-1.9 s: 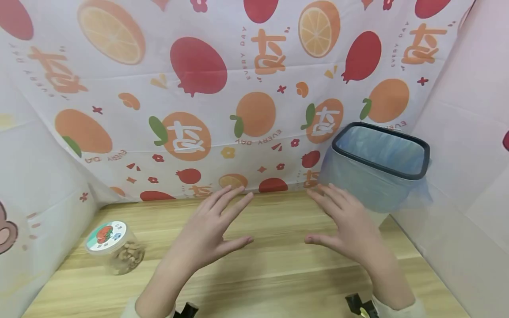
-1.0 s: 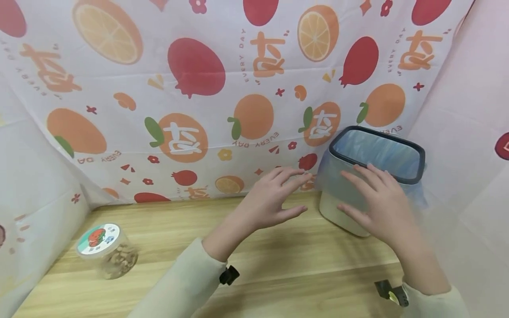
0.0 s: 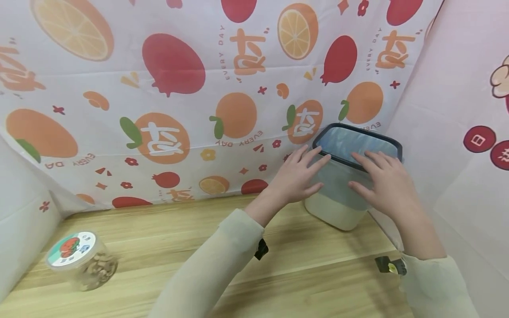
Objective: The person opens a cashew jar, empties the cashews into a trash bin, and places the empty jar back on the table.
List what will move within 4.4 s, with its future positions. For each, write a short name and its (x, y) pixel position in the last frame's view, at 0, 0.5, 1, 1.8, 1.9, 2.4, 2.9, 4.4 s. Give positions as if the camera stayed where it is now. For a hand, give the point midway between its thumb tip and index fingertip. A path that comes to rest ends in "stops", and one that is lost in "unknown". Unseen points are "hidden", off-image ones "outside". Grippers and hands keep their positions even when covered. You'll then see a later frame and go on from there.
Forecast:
trash bin with black rim and blue liner: (348, 176) (348, 176) (348, 176) (345, 175) (343, 177) (334, 179) (326, 183) (287, 190)
left hand: (314, 171) (325, 167) (326, 164) (320, 165) (318, 166) (309, 167) (297, 167) (262, 186)
right hand: (339, 171) (351, 173) (354, 172) (352, 173) (351, 173) (343, 174) (335, 177) (302, 188)

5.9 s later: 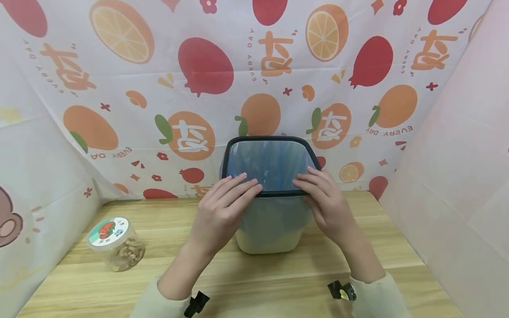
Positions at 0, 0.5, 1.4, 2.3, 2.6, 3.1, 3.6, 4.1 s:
trash bin with black rim and blue liner: (270, 194) (262, 191) (259, 188) stops
left hand: (242, 192) (233, 188) (232, 185) (228, 195) (203, 205) (166, 207) (129, 203) (101, 210)
right hand: (285, 191) (276, 186) (272, 183) (273, 184) (254, 202) (187, 244) (157, 242) (136, 241)

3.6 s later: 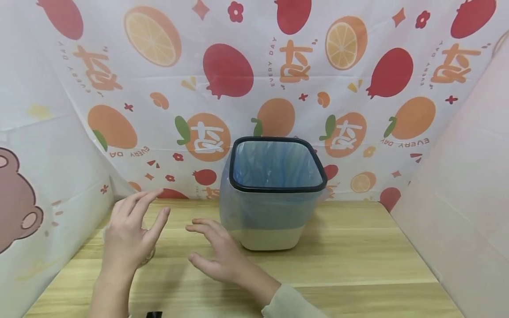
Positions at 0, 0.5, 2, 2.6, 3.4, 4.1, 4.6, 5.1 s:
clear plastic cashew jar: (135, 246) (135, 246) (143, 244) (159, 241) (203, 246) (247, 250) (275, 241) (283, 247)
round jar lid with printed label: (126, 230) (126, 230) (133, 227) (146, 224) (189, 234) (229, 235) (253, 232) (260, 242)
left hand: (149, 202) (121, 208) (133, 219) (149, 217) (192, 229) (229, 230) (252, 228) (265, 247)
right hand: (173, 242) (151, 239) (125, 246) (144, 241) (187, 246) (227, 247) (251, 239) (258, 248)

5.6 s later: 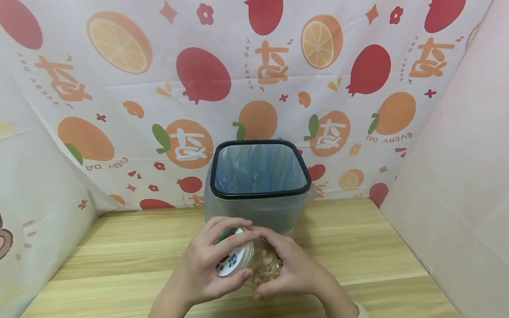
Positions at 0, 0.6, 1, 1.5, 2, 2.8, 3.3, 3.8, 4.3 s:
left hand: (243, 254) (244, 252) (242, 250) (241, 246) (241, 247) (241, 242) (238, 237) (234, 259) (235, 265)
right hand: (235, 263) (236, 260) (235, 260) (230, 259) (230, 258) (228, 257) (228, 255) (235, 264) (234, 269)

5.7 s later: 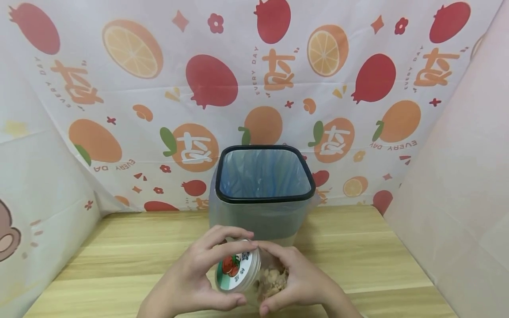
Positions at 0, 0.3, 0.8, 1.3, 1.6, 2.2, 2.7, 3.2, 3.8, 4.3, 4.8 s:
clear plastic cashew jar: (263, 276) (262, 272) (261, 266) (264, 274) (264, 273) (262, 265) (263, 276) (261, 268) (261, 267) (261, 268) (260, 264)
round jar lid with printed label: (237, 267) (236, 263) (236, 256) (237, 266) (237, 265) (235, 257) (235, 269) (234, 262) (233, 260) (234, 262) (233, 257)
left hand: (238, 274) (238, 268) (237, 261) (237, 272) (237, 270) (235, 261) (234, 276) (235, 267) (233, 265) (235, 268) (235, 262)
right hand: (240, 276) (238, 272) (237, 267) (242, 275) (242, 273) (238, 267) (241, 277) (238, 270) (237, 269) (238, 270) (237, 266)

